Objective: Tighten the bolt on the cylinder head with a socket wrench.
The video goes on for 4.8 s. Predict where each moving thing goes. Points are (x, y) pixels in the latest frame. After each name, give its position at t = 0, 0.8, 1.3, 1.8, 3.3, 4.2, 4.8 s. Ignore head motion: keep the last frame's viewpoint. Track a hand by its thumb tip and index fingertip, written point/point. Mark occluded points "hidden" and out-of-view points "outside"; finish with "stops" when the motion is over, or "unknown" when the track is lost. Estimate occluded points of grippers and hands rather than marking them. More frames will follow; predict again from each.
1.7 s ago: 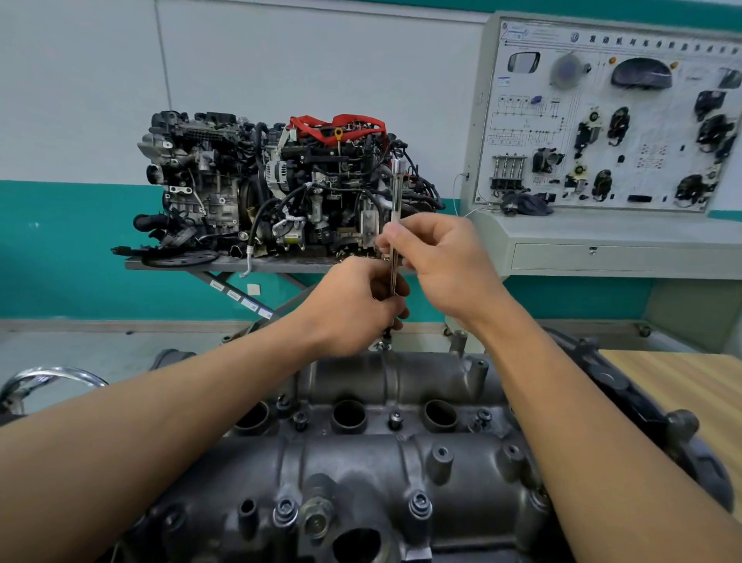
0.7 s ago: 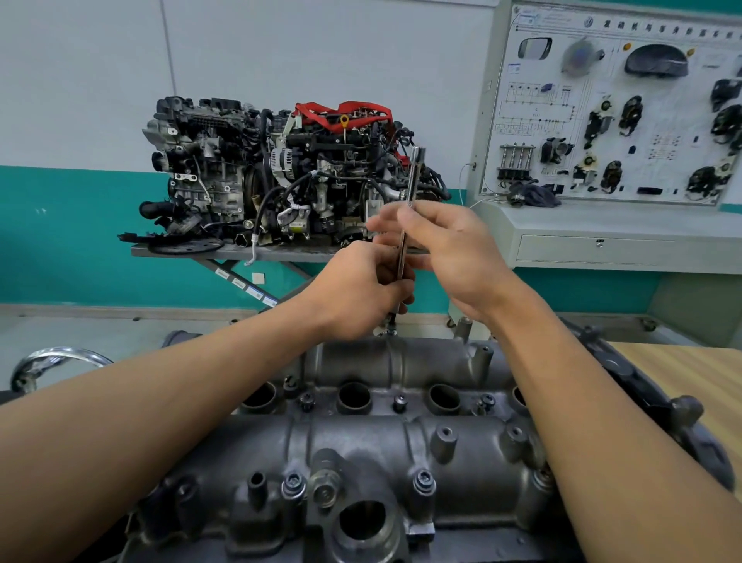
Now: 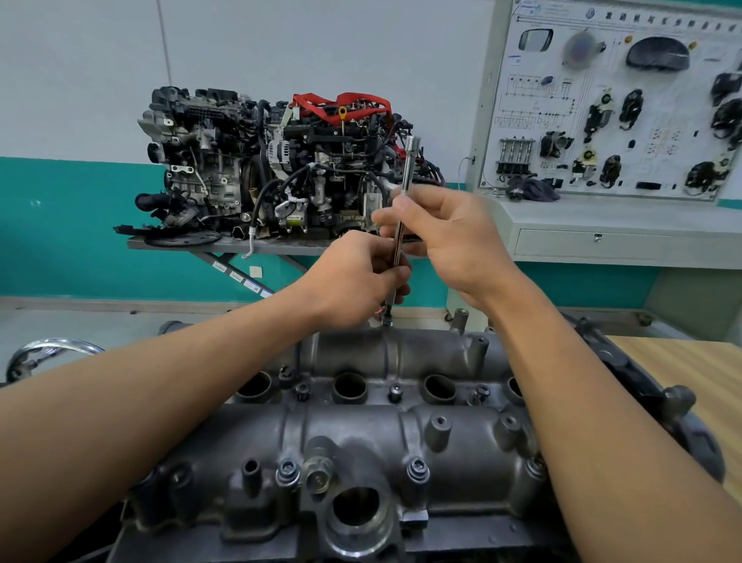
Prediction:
chrome socket extension bar: (400, 223) (401, 221) (406, 221) (420, 225) (401, 223) (425, 191) (498, 216)
small bit socket: (387, 312) (389, 310) (389, 310) (389, 311) (388, 309) (391, 289) (478, 304)
left hand: (401, 268)/(403, 276) (417, 266)/(408, 274) (415, 278)/(403, 284) (415, 284)/(403, 292) (411, 283)/(393, 294) (403, 269)/(402, 262) (486, 280)/(489, 272)
right hand: (392, 203)/(388, 203) (398, 209)/(400, 197) (386, 209)/(408, 218) (380, 207)/(406, 222) (393, 218)/(388, 216) (412, 178)/(406, 193) (492, 184)/(486, 203)

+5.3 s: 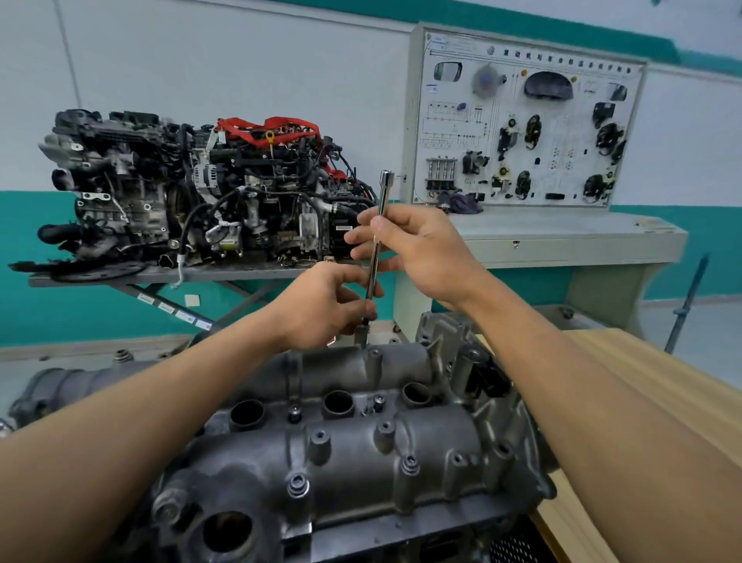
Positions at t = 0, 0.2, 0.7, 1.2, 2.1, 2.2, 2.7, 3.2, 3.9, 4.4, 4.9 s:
left hand: (373, 307)/(376, 299) (382, 308)/(382, 303) (388, 277)/(379, 278) (379, 269)/(386, 268) (390, 294)/(379, 291) (386, 287)/(378, 288) (376, 278)/(384, 279) (378, 290)/(379, 291) (370, 286)/(382, 286) (371, 297)/(384, 297) (373, 288)/(376, 297)
right hand: (371, 222)/(360, 230) (361, 225)/(387, 234) (353, 229)/(376, 238) (359, 218)/(374, 222) (363, 228)/(379, 241) (356, 230)/(391, 239) (363, 227)/(369, 227) (368, 231)/(368, 242) (364, 236)/(363, 236) (365, 240)/(359, 254) (360, 241)/(358, 251)

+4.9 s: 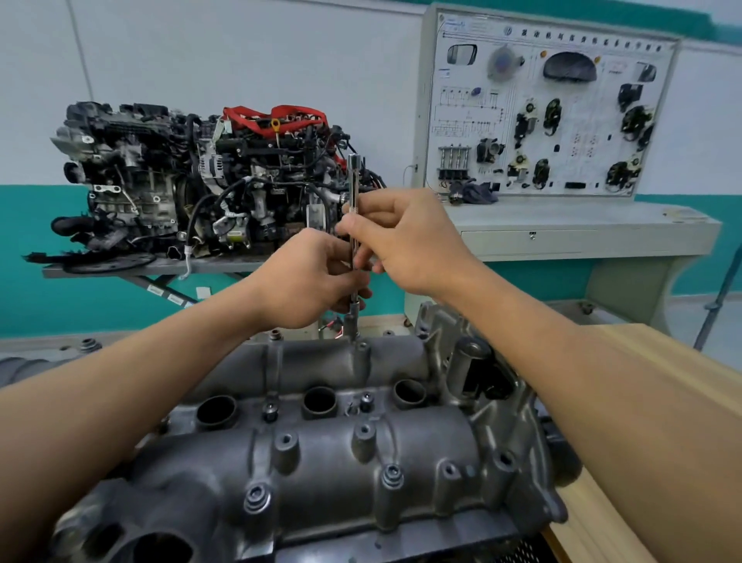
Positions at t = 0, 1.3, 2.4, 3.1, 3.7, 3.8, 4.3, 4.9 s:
chrome socket extension bar: (354, 228) outside outside outside outside outside outside (415, 233)
small bit socket: (354, 309) hidden hidden outside stops
small bit socket: hidden outside outside outside outside outside (462, 356) (402, 381)
left hand: (364, 275)/(368, 285) outside outside outside outside outside (473, 375)/(513, 391) (418, 362)/(417, 373)
right hand: (347, 222)/(345, 232) outside outside outside outside outside outside/(738, 138) (416, 181)/(397, 234)

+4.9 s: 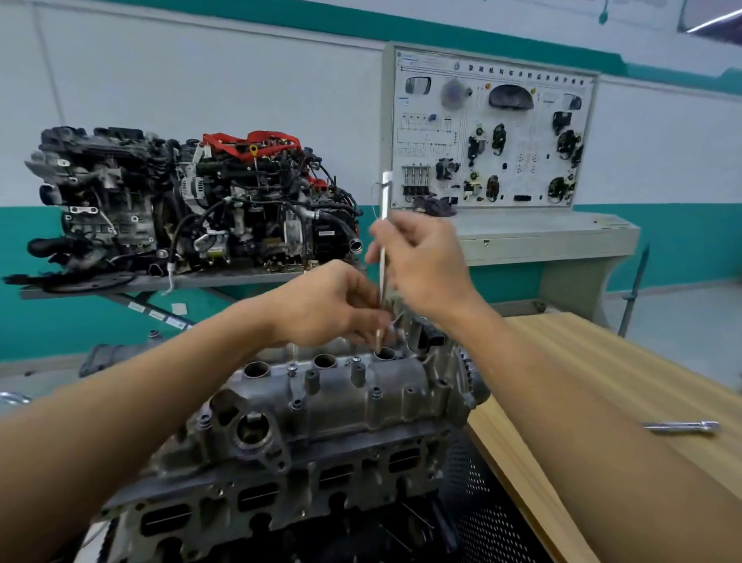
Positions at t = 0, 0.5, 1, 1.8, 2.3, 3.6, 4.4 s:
chrome socket extension bar: (384, 248) (362, 278) (360, 277) (359, 279) stops
small bit socket: (380, 337) (358, 345) stops
left hand: (388, 321)/(388, 327) (362, 337)/(356, 334) (368, 335)/(351, 332) (367, 304)/(368, 308) (366, 303)/(366, 306) (366, 315)/(368, 319) (367, 292)/(373, 293)
right hand: (383, 220)/(374, 250) (359, 261)/(358, 279) (359, 263)/(350, 274) (349, 265)/(352, 263) (347, 263)/(349, 258) (356, 250)/(346, 251) (355, 234)/(362, 244)

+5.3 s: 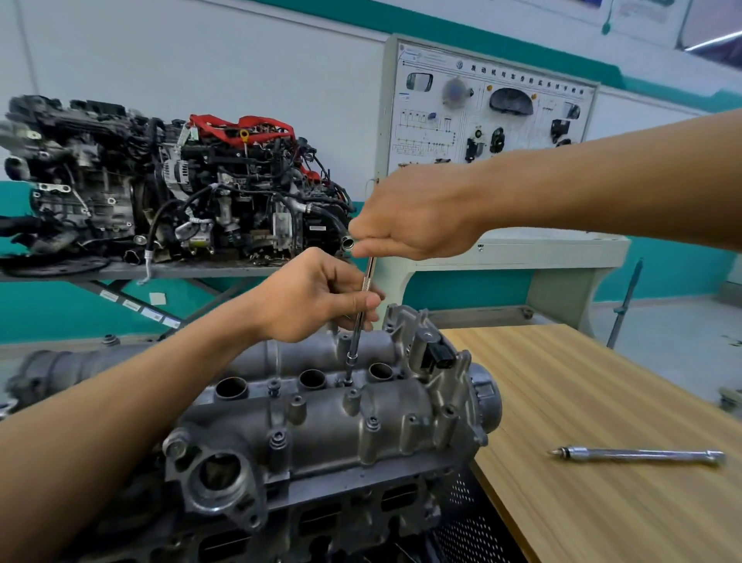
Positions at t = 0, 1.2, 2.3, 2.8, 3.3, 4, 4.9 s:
chrome socket extension bar: (363, 296) (356, 291) (354, 289) (354, 294) (346, 293) (354, 291) (356, 293)
left hand: (376, 299)/(374, 310) (366, 288)/(374, 285) (391, 299)/(347, 278) (379, 302)/(385, 295) (368, 309)/(376, 300) (367, 312)/(364, 314) (362, 322)/(360, 332)
right hand: (339, 238)/(384, 237) (353, 234)/(375, 238) (361, 239)/(350, 247) (349, 246)/(351, 255) (344, 236)/(330, 251) (351, 233)/(336, 239) (351, 235)/(351, 264)

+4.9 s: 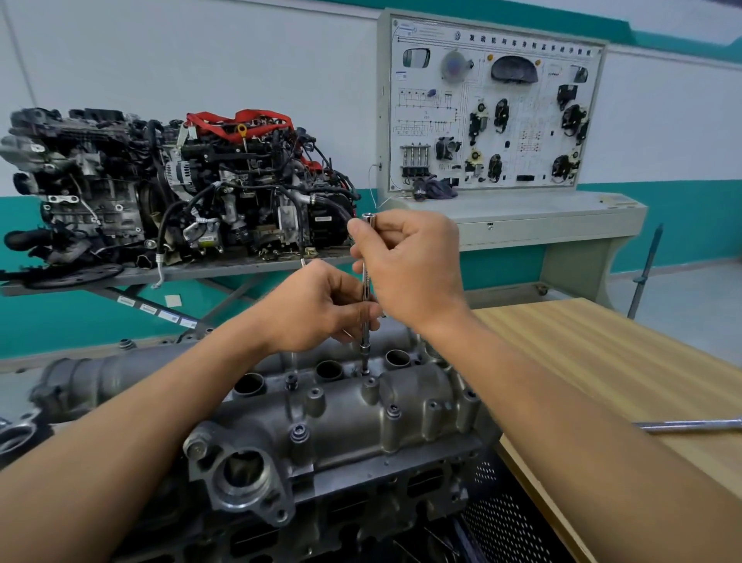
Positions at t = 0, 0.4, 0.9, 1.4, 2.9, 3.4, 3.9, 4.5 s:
chrome socket extension bar: (366, 281) (360, 260) (286, 269) (284, 278) (274, 280) stops
small bit socket: (365, 354) (369, 337) (288, 352) (282, 361) (283, 367) stops
left hand: (375, 309)/(373, 320) (374, 309)/(372, 311) (304, 317)/(303, 315) (304, 328)/(301, 324) (288, 317)/(302, 311) (303, 324)/(306, 310) (302, 310)/(299, 303) (288, 311)/(303, 305)
right hand: (357, 221)/(359, 251) (334, 195)/(332, 215) (270, 210)/(261, 237) (271, 218)/(262, 244) (265, 259)/(260, 266) (263, 260)/(270, 269) (261, 262)/(281, 260) (263, 257)/(274, 252)

